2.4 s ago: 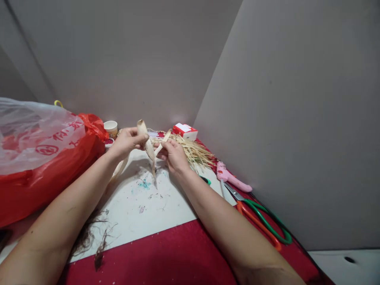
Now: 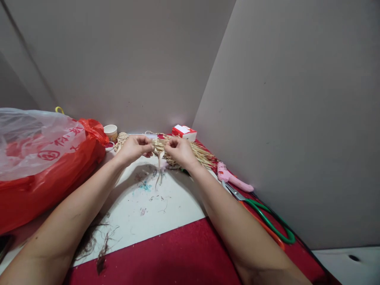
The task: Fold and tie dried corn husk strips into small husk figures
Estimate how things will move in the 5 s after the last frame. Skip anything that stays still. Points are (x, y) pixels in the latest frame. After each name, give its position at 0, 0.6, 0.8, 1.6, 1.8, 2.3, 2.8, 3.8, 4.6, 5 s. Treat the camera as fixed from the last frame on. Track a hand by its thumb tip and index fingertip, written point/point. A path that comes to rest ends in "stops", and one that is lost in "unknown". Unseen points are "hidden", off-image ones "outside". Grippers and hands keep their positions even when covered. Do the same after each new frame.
narrow dried corn husk: (156, 150) (143, 139) (148, 145) (161, 159) (160, 159) (161, 155) (162, 144) (159, 150) (174, 136) (172, 147)
thin corn husk strip: (161, 158) (230, 122) (239, 114) hidden hidden hidden hidden hidden hidden hidden
left hand: (156, 149)/(152, 149) (142, 136)/(140, 136) (146, 139)/(142, 139) (156, 152)/(155, 150) (157, 154)/(156, 150) (162, 154)/(158, 155) (158, 153)/(157, 152) (163, 151)/(155, 155) (159, 155)/(159, 157) (157, 146)/(153, 149)
right hand: (166, 149)/(167, 150) (234, 121)/(240, 122) (238, 116)/(240, 117) (156, 152)/(160, 155) (155, 153)/(160, 155) (158, 145)/(162, 148) (164, 139)/(167, 144) (159, 141)/(166, 151) (176, 129)/(179, 142) (168, 137)/(173, 140)

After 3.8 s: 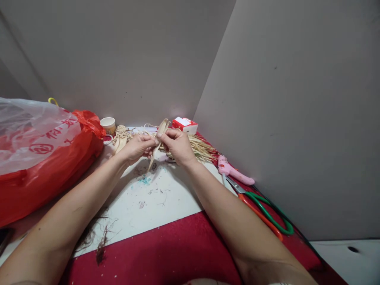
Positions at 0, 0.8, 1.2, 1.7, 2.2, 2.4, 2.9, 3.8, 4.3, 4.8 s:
narrow dried corn husk: (157, 143) (172, 128) (170, 140) (160, 152) (162, 154) (156, 141) (149, 135) (196, 107) hidden hidden
thin corn husk strip: hidden hidden hidden hidden hidden (168, 142) (283, 90) hidden hidden hidden
left hand: (161, 144)/(153, 148) (157, 149)/(157, 150) (155, 138)/(151, 142) (158, 143)/(154, 144) (159, 146)/(157, 145) (159, 142)/(153, 142) (149, 134)/(145, 135) (147, 126)/(147, 134) (163, 123)/(160, 125) (165, 95)/(171, 93)
right hand: (157, 133)/(165, 143) (175, 120)/(178, 134) (167, 129)/(172, 132) (158, 145)/(161, 147) (161, 144)/(161, 148) (170, 134)/(170, 136) (266, 99)/(263, 95) (199, 117)/(195, 119) (147, 147)/(151, 156) (119, 190)/(111, 169)

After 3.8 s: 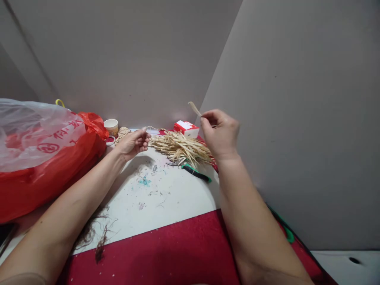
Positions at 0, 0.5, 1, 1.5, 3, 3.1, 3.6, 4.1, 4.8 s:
clump of brown corn silk: (93, 236) (93, 236) (93, 236) (110, 203) (59, 221) (58, 221) (53, 232) (47, 226) (47, 226)
left hand: (149, 129)/(149, 136) (164, 126)/(161, 129) (167, 100)/(173, 98) (178, 76)/(188, 64) unknown
right hand: (200, 122)/(196, 123) (148, 149)/(152, 158) (119, 190)/(113, 169) (119, 194)/(110, 195) (123, 187)/(131, 196) (123, 188)/(131, 196) (133, 165)/(141, 174) (132, 167)/(133, 165) (121, 188)/(120, 184)

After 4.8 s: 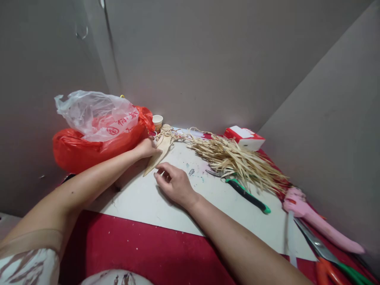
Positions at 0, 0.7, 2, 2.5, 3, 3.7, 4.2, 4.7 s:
wide dried corn husk: (160, 150) (175, 164) (168, 170) (168, 169) (172, 166) (171, 168) stops
red plastic bag with clear bag inside: (100, 135) (100, 135) hidden (109, 119) stops
left hand: (162, 152)/(156, 144) (176, 162)/(169, 158) unknown
right hand: (158, 176)/(157, 172) (184, 151)/(183, 152) (173, 157)/(172, 158) (174, 155)/(173, 156) (180, 152)/(179, 154) (177, 153)/(177, 158) (177, 152)/(174, 155) (176, 153)/(174, 155)

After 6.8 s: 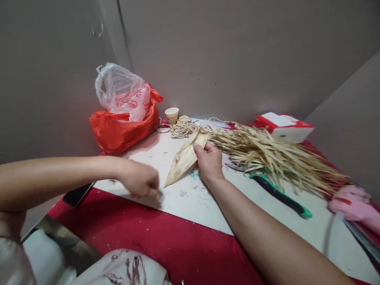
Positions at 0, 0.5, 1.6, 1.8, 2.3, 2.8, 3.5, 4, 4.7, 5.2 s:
wide dried corn husk: (186, 158) (183, 159) (188, 158) (188, 157) (184, 161) (185, 159) (185, 158) (183, 159) (181, 145) (181, 150)
left hand: (160, 197)/(147, 198) (122, 162)/(119, 164) (203, 139)/(201, 143) (185, 150)/(181, 155) (119, 155)/(119, 157) (181, 145)/(179, 135) (194, 144)/(195, 143) (194, 146)/(194, 146) (185, 135)/(185, 133) (187, 137)/(188, 134)
right hand: (193, 144)/(192, 146) (190, 145)/(189, 147) (197, 142)/(195, 144) (196, 143)/(194, 145) (189, 147)/(188, 148) (191, 144)/(189, 143) (195, 142)/(197, 146) (194, 146)/(196, 150) (231, 117)/(239, 124) (268, 131)/(275, 128)

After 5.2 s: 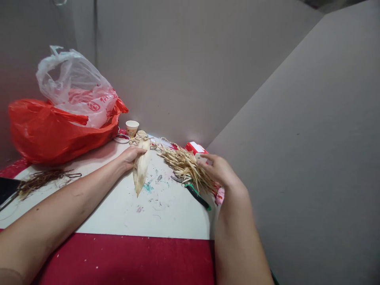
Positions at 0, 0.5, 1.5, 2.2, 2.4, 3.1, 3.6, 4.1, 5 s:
wide dried corn husk: (141, 165) (146, 169) (144, 176) (144, 167) (138, 158) (148, 170) (147, 174) (146, 177) (150, 176)
thin corn husk strip: hidden hidden hidden (157, 151) (192, 129) hidden hidden hidden hidden
left hand: (148, 153)/(149, 150) (151, 155)/(152, 152) (150, 161)/(150, 161) (148, 154)/(145, 154) (143, 150)/(142, 149) (152, 156)/(151, 155) (153, 160)/(150, 160) (154, 163)/(150, 163) (153, 159)/(151, 160)
right hand: (199, 157)/(202, 155) (153, 145)/(153, 150) (150, 160)/(154, 163) (160, 151)/(164, 155) (190, 136)/(194, 142) (170, 146)/(170, 147) (154, 160)/(157, 162) (153, 162)/(156, 164) (155, 160)/(159, 161)

